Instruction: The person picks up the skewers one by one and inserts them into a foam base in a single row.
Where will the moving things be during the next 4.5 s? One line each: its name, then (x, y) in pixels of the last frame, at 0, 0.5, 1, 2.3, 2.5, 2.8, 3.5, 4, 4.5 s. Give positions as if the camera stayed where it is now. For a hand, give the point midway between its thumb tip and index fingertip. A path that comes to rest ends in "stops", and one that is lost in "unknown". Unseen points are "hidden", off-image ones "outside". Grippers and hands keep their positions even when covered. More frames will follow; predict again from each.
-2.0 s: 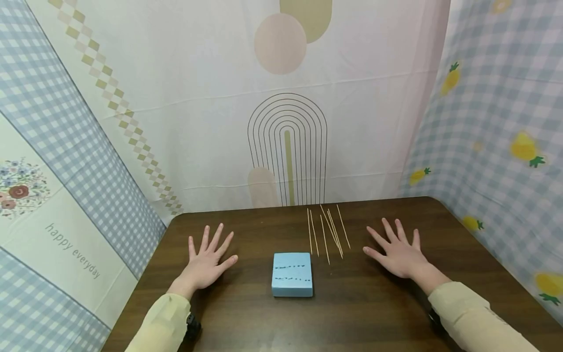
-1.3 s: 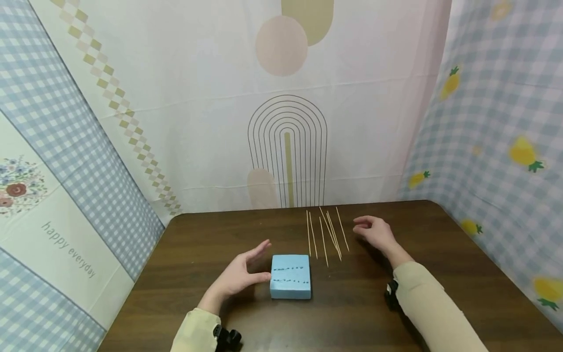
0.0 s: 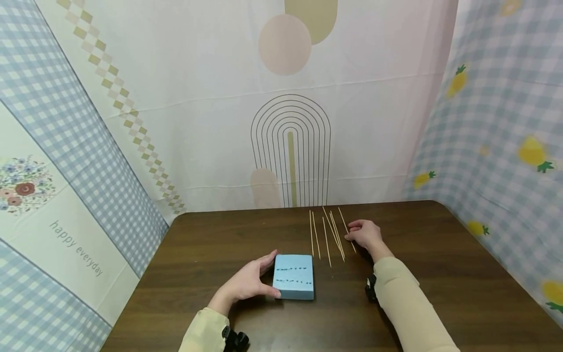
thin wooden skewer: (347, 231) (346, 233) (348, 225) (289, 236) (286, 240) (282, 244) (280, 250) (278, 252) (275, 256)
right hand: (350, 232) (349, 230) (349, 220) (287, 246) (284, 249) (282, 253) (279, 255) (278, 258) (276, 263)

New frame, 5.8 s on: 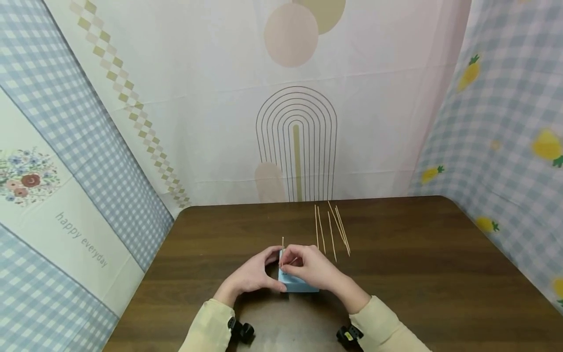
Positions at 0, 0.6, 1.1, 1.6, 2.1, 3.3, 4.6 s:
right hand: (284, 267) (284, 269) (286, 270) (287, 270) (290, 266) (306, 251) (348, 230)

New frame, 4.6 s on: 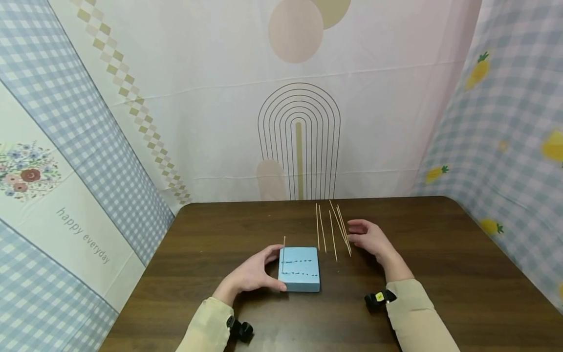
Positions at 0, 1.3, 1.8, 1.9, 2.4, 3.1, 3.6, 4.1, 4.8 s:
thin wooden skewer: (345, 228) (350, 224) (350, 225) (350, 225) (350, 225) (351, 224) (356, 207) (351, 202) (324, 224)
right hand: (349, 229) (355, 233) (356, 233) (357, 233) (357, 233) (358, 232) (356, 215) (349, 212) (325, 223)

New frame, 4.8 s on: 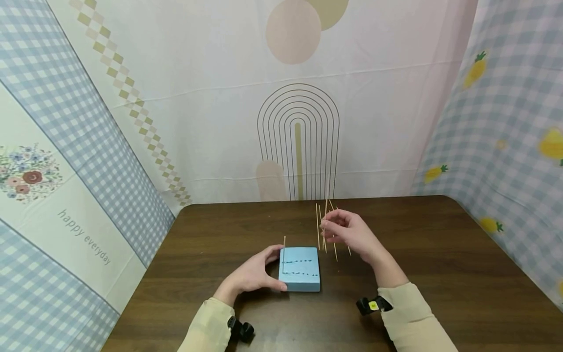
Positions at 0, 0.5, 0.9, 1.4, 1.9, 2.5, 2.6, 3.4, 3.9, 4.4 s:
thin wooden skewer: (324, 225) (313, 214) (305, 226) (305, 224) (302, 237) (296, 240) (295, 240) (294, 247) stops
right hand: (325, 223) (311, 227) (303, 236) (304, 231) (301, 241) (297, 243) (297, 243) (294, 251) (291, 258) (292, 264)

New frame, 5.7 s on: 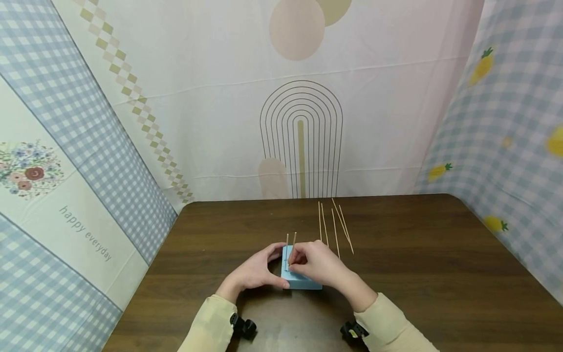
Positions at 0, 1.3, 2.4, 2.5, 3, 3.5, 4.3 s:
right hand: (292, 267) (292, 267) (296, 267) (298, 263) (331, 236) (349, 233) (350, 239)

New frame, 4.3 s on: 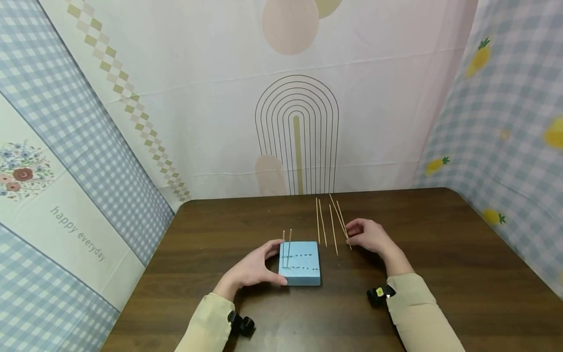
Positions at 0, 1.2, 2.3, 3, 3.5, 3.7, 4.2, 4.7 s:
right hand: (348, 236) (356, 234) (356, 231) (357, 230) (358, 229) (358, 230) stops

